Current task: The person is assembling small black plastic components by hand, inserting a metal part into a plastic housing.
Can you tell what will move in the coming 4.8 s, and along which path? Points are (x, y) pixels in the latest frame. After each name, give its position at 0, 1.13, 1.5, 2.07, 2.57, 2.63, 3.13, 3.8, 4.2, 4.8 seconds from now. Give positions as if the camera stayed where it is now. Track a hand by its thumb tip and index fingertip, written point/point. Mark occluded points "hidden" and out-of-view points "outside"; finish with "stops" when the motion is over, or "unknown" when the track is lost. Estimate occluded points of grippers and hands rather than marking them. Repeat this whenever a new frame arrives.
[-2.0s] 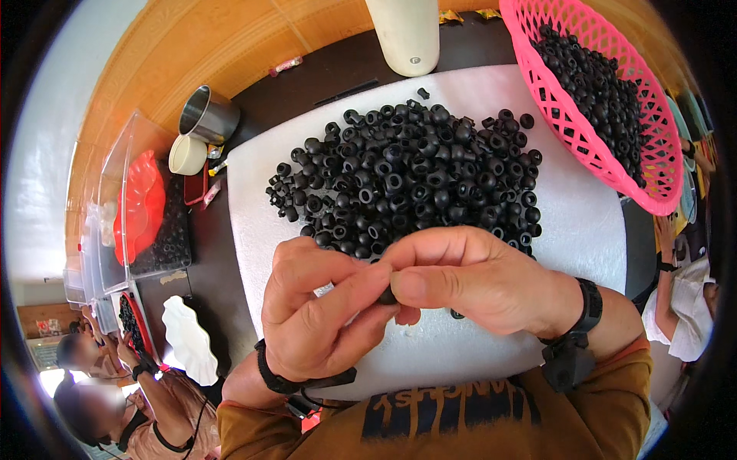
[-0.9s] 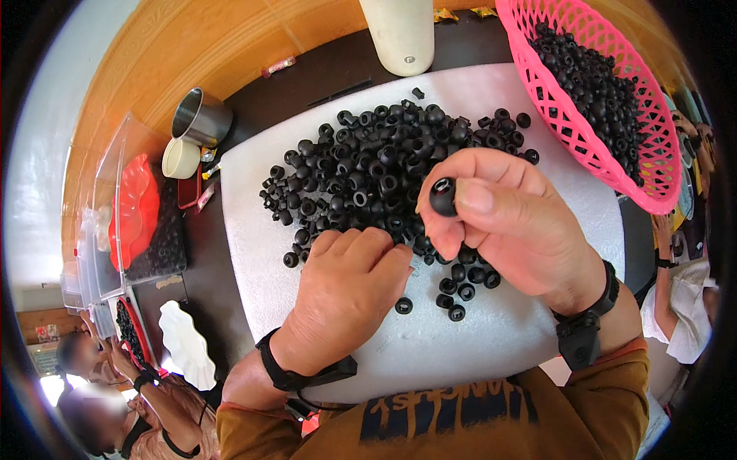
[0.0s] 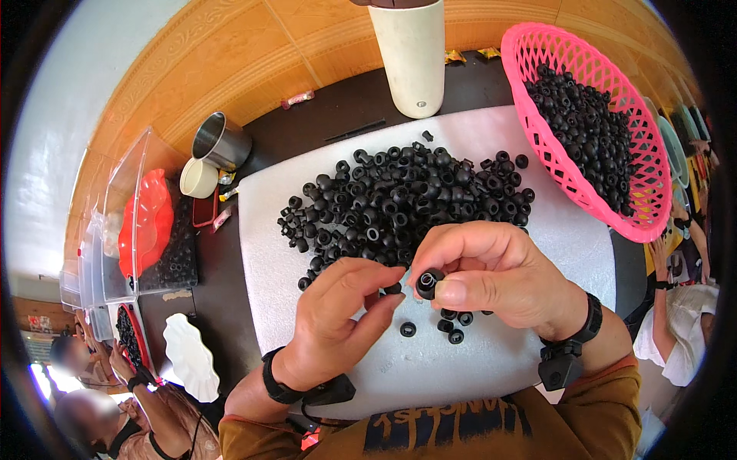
black round plastic housing: (428, 284) (403, 300) (402, 297) (403, 298) (400, 304) (401, 302) (395, 310) (395, 306) (393, 317) (391, 311)
small black plastic plunger: (393, 289) (381, 290) (378, 290) (388, 297) hidden hidden hidden hidden hidden hidden
left hand: (394, 298)/(397, 270) (375, 302)/(377, 273) (372, 301)/(371, 274) (383, 303)/(383, 280) (383, 313)/(388, 284) (391, 314)/(390, 281) (393, 313)/(389, 285) (393, 308)/(389, 290) (395, 316)/(389, 293) (392, 311)/(388, 286)
right hand: (444, 288)/(414, 276) (411, 315)/(402, 299) (408, 312)/(405, 297) (406, 315)/(405, 294) (403, 319)/(401, 301) (404, 317)/(398, 304) (405, 312)/(384, 307) (400, 318)/(386, 311) (404, 326)/(389, 314) (401, 320)/(389, 314)

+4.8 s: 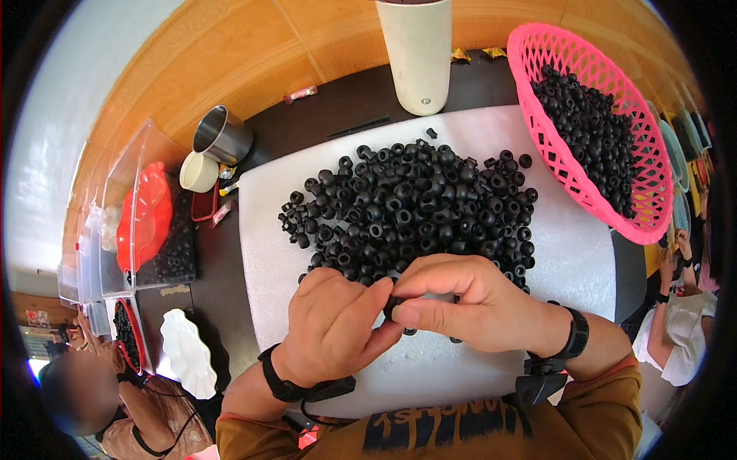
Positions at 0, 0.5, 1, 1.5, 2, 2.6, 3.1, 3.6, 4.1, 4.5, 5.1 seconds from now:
black round plastic housing: hidden hidden hidden hidden (454, 321) (419, 314) (388, 306) (402, 299) (418, 279) (423, 261) (422, 261)
left hand: (393, 309)/(390, 283) (402, 321)/(392, 286) (399, 321)/(389, 298) (346, 302)/(359, 298) (375, 298)/(381, 296) (430, 334)/(451, 316) (391, 314)/(389, 287) (380, 310)/(390, 275) (334, 318)/(334, 307) (357, 311)/(363, 299) (366, 305)/(376, 288)
right hand: (403, 318)/(391, 311) (408, 303)/(393, 319) (406, 313)/(390, 329) (424, 287)/(405, 311) (627, 127)/(552, 82) (526, 151)/(458, 176) (412, 312)/(395, 300) (408, 309)/(392, 286) (416, 296)/(400, 270) (427, 274)/(412, 254) (433, 262)/(415, 256)

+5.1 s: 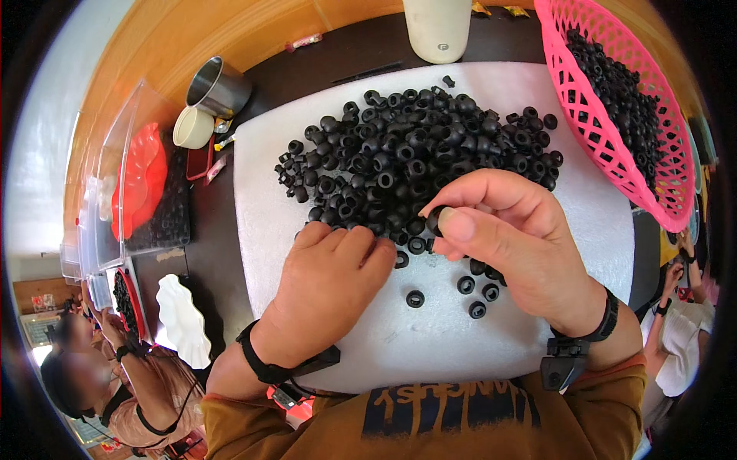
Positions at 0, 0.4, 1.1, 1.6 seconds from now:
black round plastic housing: (439, 220) (422, 252) (408, 286) (401, 284)
small metal coil spring: hidden (365, 259) (396, 286) hidden
left hand: (370, 269)/(382, 250) (360, 273)/(364, 244) (380, 294)/(397, 265) (388, 299)/(401, 257)
right hand: (454, 220)/(432, 212) (427, 264)/(413, 243) (412, 312)/(406, 280) (412, 301)/(397, 281)

